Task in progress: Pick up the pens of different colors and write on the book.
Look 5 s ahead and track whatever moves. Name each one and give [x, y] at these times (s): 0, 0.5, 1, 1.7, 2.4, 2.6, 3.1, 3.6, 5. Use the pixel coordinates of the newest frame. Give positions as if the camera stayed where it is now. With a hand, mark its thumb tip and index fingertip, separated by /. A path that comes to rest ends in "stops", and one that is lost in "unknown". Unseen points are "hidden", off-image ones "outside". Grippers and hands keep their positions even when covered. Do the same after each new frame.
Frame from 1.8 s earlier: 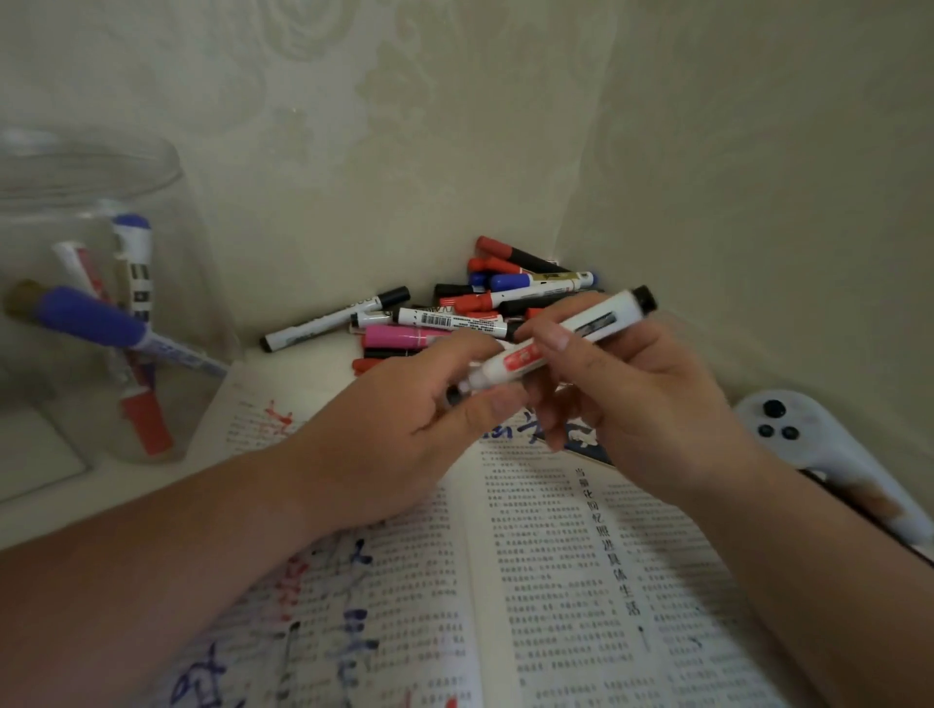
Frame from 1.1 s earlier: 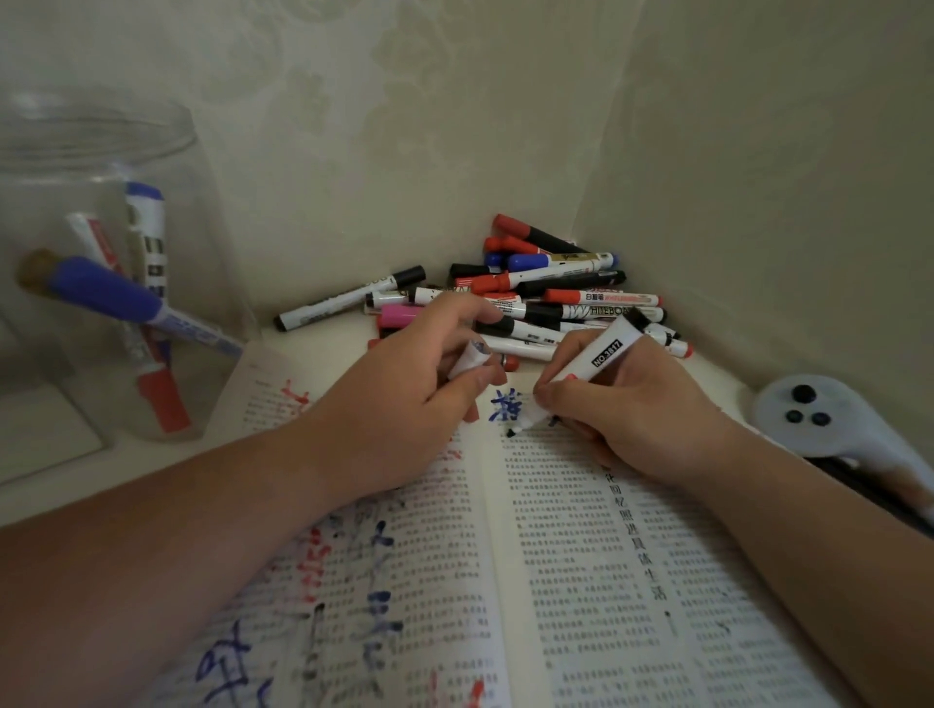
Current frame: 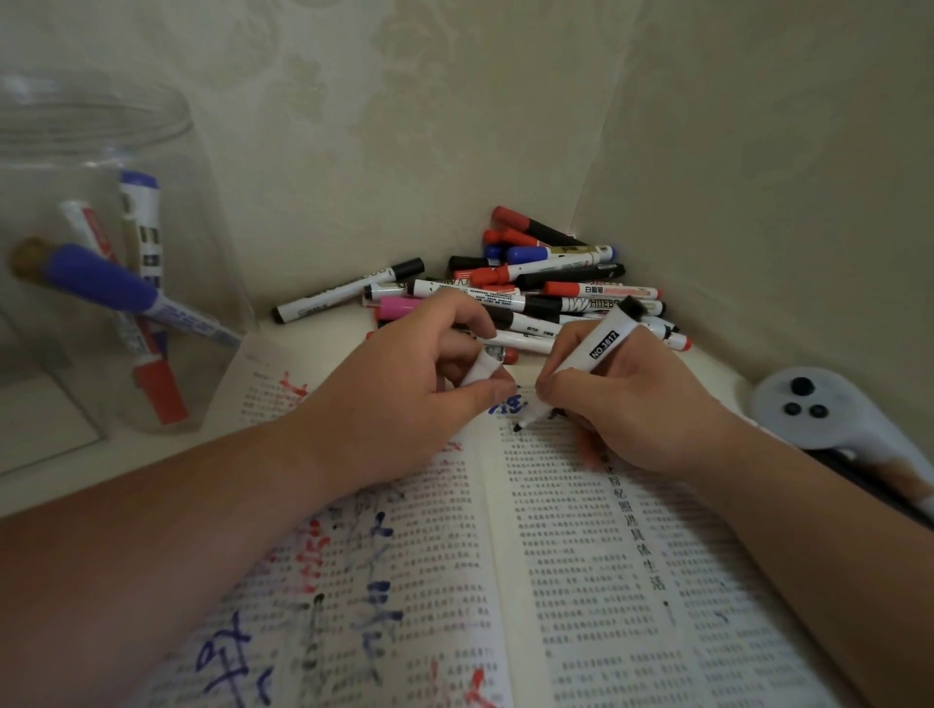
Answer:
white marker with red label and black end: [582, 361] [583, 368] [584, 376] [639, 314] [561, 358] [559, 355] [547, 360] [544, 369] [808, 440]
white cap with black tip: [483, 366] [492, 366] [494, 373] [511, 419] [522, 434] [521, 434] [519, 435] [529, 440] hidden
left hand: [521, 381]/[496, 342] [511, 375]/[510, 357] [503, 383]/[515, 360] [523, 424]/[538, 328] [527, 432]/[533, 295] [527, 429]/[532, 302] [522, 432]/[541, 311] [548, 431]/[543, 317] [535, 424]/[546, 379]
right hand: [538, 386]/[549, 396] [530, 393]/[542, 406] [530, 406]/[542, 419] [580, 348]/[583, 345] [528, 361]/[529, 300] [554, 321]/[574, 253] [524, 359]/[562, 268] [520, 361]/[547, 275] [740, 393]/[699, 380]

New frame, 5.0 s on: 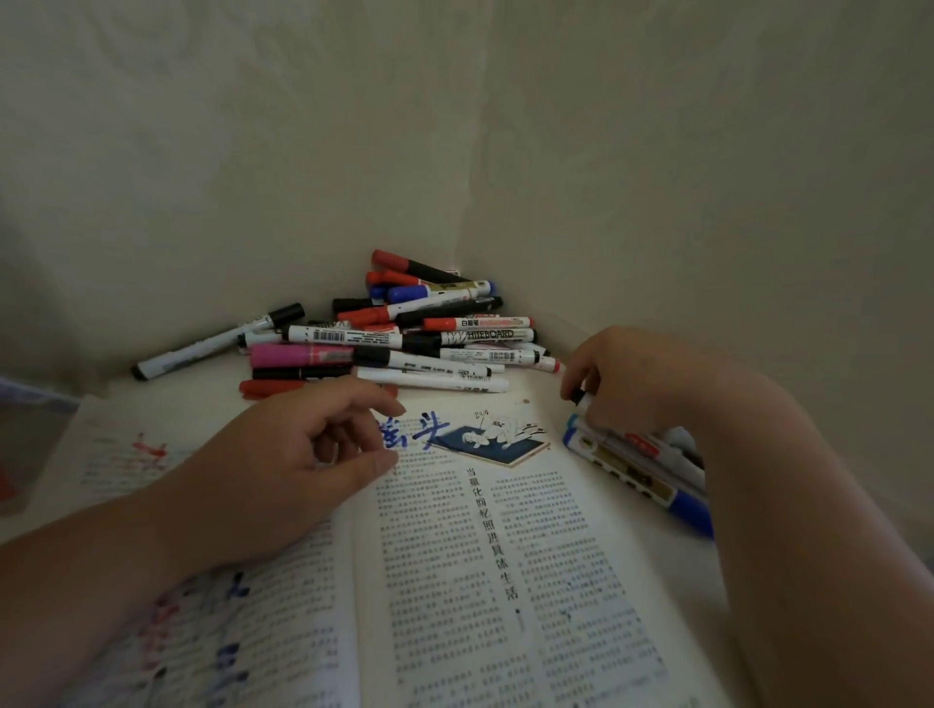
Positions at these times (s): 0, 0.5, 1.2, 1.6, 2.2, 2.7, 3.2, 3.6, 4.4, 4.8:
all-white marker: [435, 380] [435, 380] [415, 367] [447, 373] [467, 352] [468, 349] [471, 355] [485, 456] [481, 336] [525, 309]
white marker cap: [374, 375] [359, 377] [339, 380] [423, 457] [380, 436] hidden hidden hidden hidden [331, 395]
left hand: [390, 460]/[403, 416] [382, 430]/[392, 392] [348, 389]/[338, 350] [379, 404]/[391, 383] [412, 448]/[414, 360] [388, 395]/[380, 432] [408, 410]/[390, 462] [392, 424]/[415, 397] [414, 394]/[423, 382] [363, 384]/[359, 385]
right hand: [590, 408]/[557, 400] [501, 362]/[490, 355] [444, 362]/[450, 363] [456, 304]/[436, 297] [412, 353]/[394, 409] [408, 350]/[429, 390] [414, 323]/[432, 386] [391, 390]/[437, 479] [413, 366]/[409, 370] [479, 334]/[466, 344]

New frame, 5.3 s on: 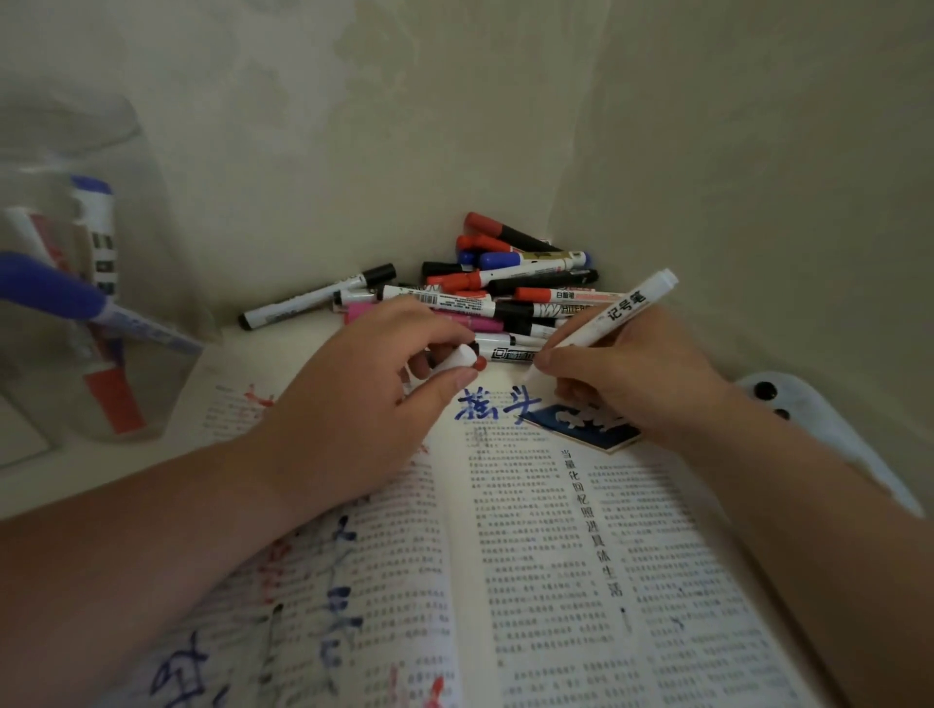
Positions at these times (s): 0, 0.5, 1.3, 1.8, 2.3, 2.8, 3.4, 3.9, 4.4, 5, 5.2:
all-white marker: [598, 327] [592, 327] [592, 327] [587, 307] [544, 345] [521, 347] [533, 301] [588, 284] [593, 331] stops
white marker cap: [452, 362] [457, 364] [465, 373] [488, 425] [493, 432] [487, 438] [496, 394] [478, 382] [460, 364] [460, 371] [460, 372]
left hand: [474, 360]/[479, 337] [463, 370]/[475, 317] [471, 389]/[484, 325] [510, 448]/[517, 330] [511, 452]/[522, 327] [506, 438]/[513, 326] [507, 392]/[508, 327] [490, 392]/[497, 333] [477, 372]/[487, 345] [477, 378]/[489, 359] [479, 379]/[492, 362]
right hand: [538, 356]/[546, 362] [532, 357]/[541, 367] [532, 359]/[543, 366] [524, 328]/[534, 356] [500, 366]/[505, 365] [506, 333]/[525, 236] [561, 269]/[580, 177] [531, 325]/[532, 333] [538, 362]/[543, 362] [534, 363]/[542, 369] [533, 368]/[541, 372]

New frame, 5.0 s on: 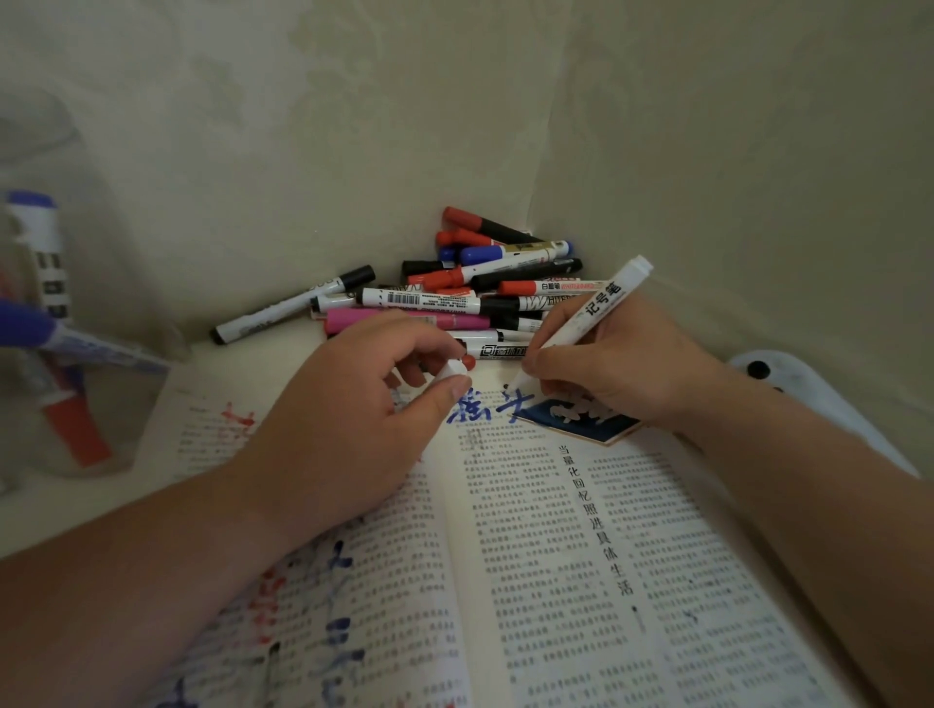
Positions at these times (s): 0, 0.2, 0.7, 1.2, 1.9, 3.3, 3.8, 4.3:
all-white marker: [584, 321] [586, 322] [575, 328] [588, 311] [577, 301] [519, 361] outside [62, 288]
white marker cap: [450, 374] [449, 375] [451, 375] [448, 377] [483, 417] [484, 444] [229, 73] hidden
left hand: [467, 380]/[479, 359] [470, 381]/[483, 362] [471, 383]/[482, 362] [470, 381]/[481, 365] [495, 432]/[504, 330] [446, 373]/[443, 348] [415, 330]/[394, 350] [399, 327]/[386, 345]
right hand: [525, 358]/[533, 365] [524, 364]/[533, 368] [516, 369]/[526, 375] [541, 360]/[555, 365] [524, 349]/[516, 350] [507, 309]/[507, 236] outside outside

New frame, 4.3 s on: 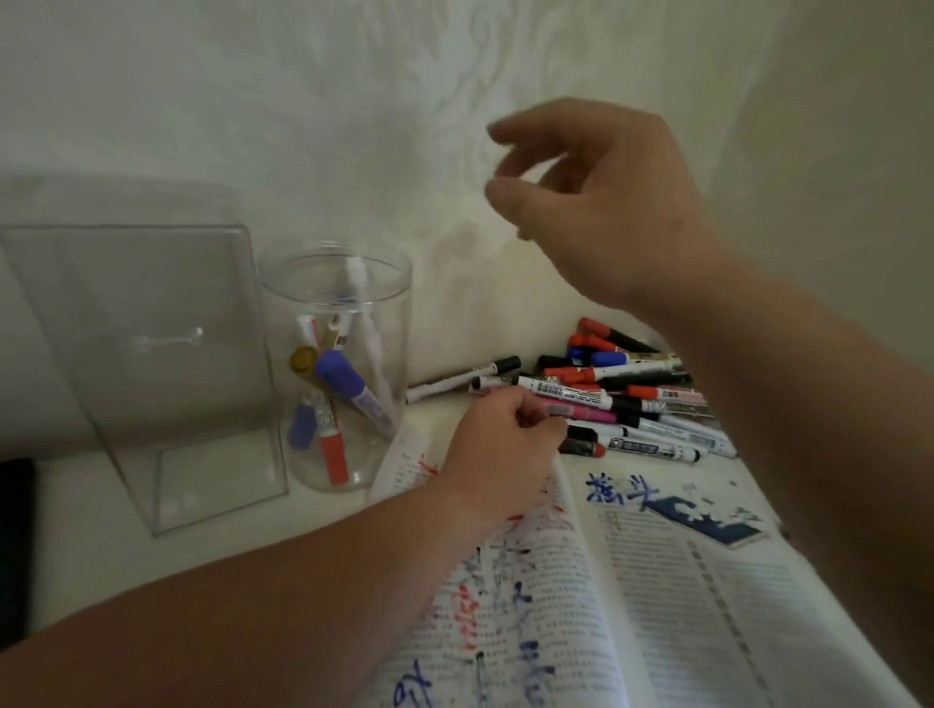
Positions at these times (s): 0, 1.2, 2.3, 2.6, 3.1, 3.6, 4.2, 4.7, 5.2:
black marker with red end: [581, 447] [662, 399] [679, 462] [671, 464] [669, 464] [669, 467] [718, 430] [703, 436] [643, 441]
red marker cap: hidden [639, 442] [576, 440] [575, 458] [596, 471] [594, 477] [606, 455] [646, 499] [649, 495]
left hand: [562, 415]/[555, 429] [632, 447]/[644, 425] [565, 446]/[601, 420] [579, 464]/[600, 456] [652, 565]/[637, 464] [647, 565]/[627, 468] [612, 466]/[629, 420] [671, 518]/[669, 449] [667, 518]/[657, 469]
right hand: [491, 174]/[486, 137] [682, 394]/[696, 395] [651, 478]/[637, 472] [628, 486]/[635, 491] [627, 486]/[630, 488] [630, 489]/[637, 496] [691, 434]/[684, 444] [669, 457]/[676, 454] [654, 436]/[683, 375]

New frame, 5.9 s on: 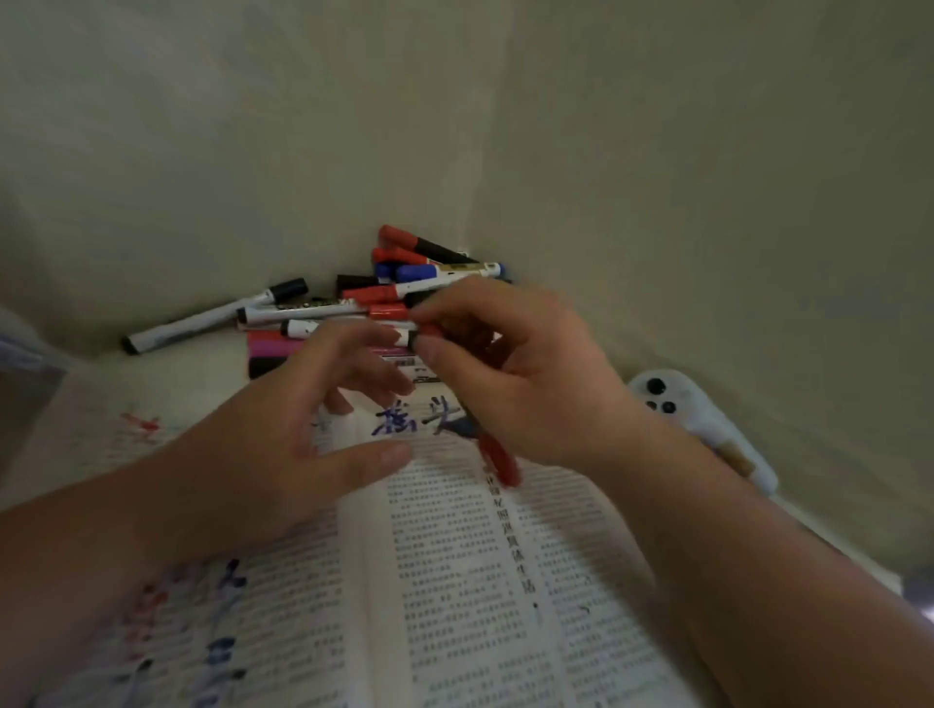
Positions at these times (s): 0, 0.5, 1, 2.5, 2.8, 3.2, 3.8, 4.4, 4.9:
black marker with red end: [464, 409] [631, 468] hidden hidden hidden hidden hidden hidden hidden
red marker cap: [499, 460] [698, 522] hidden hidden hidden hidden hidden hidden hidden
white marker with black print: hidden [461, 372] [430, 371] [447, 347] [443, 370] [437, 383] [452, 376] [441, 384] [430, 396]
black marker cap: hidden [390, 375] [369, 374] [287, 357] [298, 375] [291, 369] [331, 388] [337, 394] [335, 404]
left hand: [416, 448]/[416, 329] [375, 386]/[364, 302] [302, 305]/[300, 290] [313, 367]/[350, 329] [316, 388]/[363, 359] [310, 392]/[360, 358] [370, 407]/[377, 352] [381, 404]/[380, 379] [371, 413]/[382, 385]
right hand: [425, 340]/[409, 311] [573, 428]/[559, 420] [468, 371]/[439, 355] [425, 362]/[433, 380] [415, 412]/[424, 416] [410, 419]/[420, 424] [422, 417]/[444, 419] [409, 421]/[427, 425] [407, 432]/[421, 434]

